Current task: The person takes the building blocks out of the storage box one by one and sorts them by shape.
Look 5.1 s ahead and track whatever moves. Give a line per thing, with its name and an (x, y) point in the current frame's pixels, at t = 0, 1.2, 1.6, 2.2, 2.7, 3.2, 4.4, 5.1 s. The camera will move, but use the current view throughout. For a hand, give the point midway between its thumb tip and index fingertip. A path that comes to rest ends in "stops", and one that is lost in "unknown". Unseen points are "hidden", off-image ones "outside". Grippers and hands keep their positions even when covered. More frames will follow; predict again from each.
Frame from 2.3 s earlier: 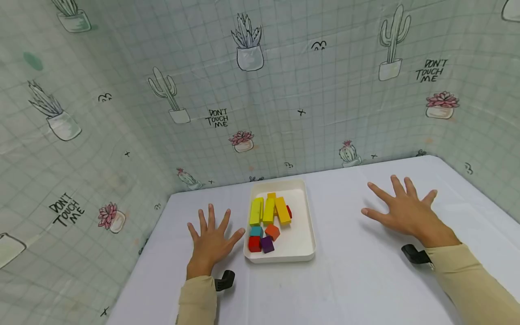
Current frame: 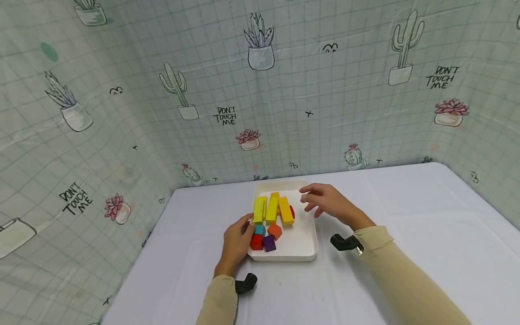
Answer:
golden yellow rectangular block: (286, 210) (285, 210) (288, 210) (289, 205) (299, 200) (313, 197) (328, 208) (326, 210)
right hand: (301, 195) (286, 201) (288, 200) (291, 196) (303, 190) (317, 186) (331, 199) (329, 202)

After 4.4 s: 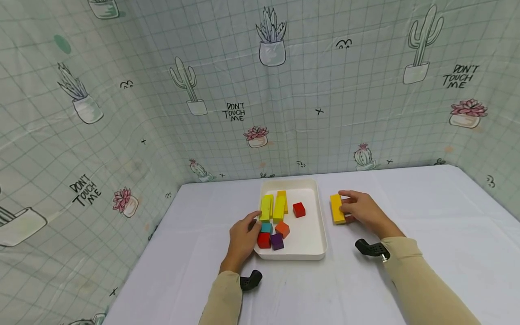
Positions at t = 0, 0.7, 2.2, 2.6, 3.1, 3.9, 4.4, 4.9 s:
right hand: (339, 199) (337, 202) (339, 196) (329, 195) (310, 193) (289, 200) (282, 201) (279, 201)

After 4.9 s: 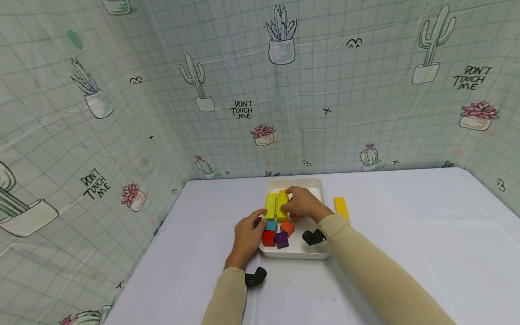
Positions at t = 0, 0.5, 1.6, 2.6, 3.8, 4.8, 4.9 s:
lemon yellow rectangular block: (282, 208) (280, 207) (290, 207) (300, 204) (331, 205) (354, 206) (355, 205)
right hand: (285, 200) (282, 201) (292, 199) (304, 195) (334, 195) (356, 196) (357, 196)

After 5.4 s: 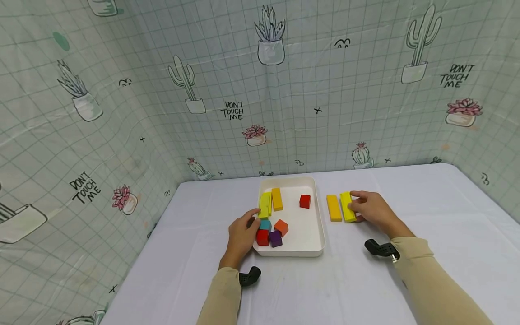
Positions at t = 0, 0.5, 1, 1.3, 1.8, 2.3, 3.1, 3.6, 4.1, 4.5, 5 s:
right hand: (349, 198) (347, 200) (347, 201) (347, 201) (349, 200) (350, 195) (315, 190) (295, 194) (284, 191) (279, 192) (279, 191)

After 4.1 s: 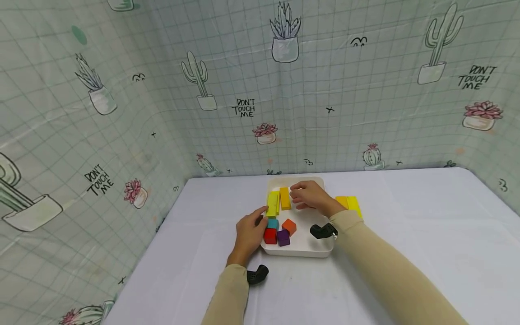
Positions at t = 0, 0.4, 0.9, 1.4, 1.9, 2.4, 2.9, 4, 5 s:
golden yellow rectangular block: (285, 199) (285, 199) (284, 198) (281, 199) (281, 199) (282, 200) (286, 192) (304, 194) (336, 192)
right hand: (293, 191) (288, 191) (288, 190) (286, 192) (284, 195) (284, 192) (288, 187) (310, 187) (340, 186)

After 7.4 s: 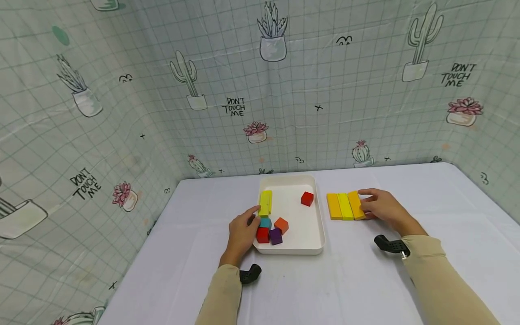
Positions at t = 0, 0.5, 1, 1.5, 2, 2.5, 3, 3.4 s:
right hand: (359, 199) (359, 201) (359, 201) (359, 199) (353, 191) (326, 187) (299, 191) (286, 189)

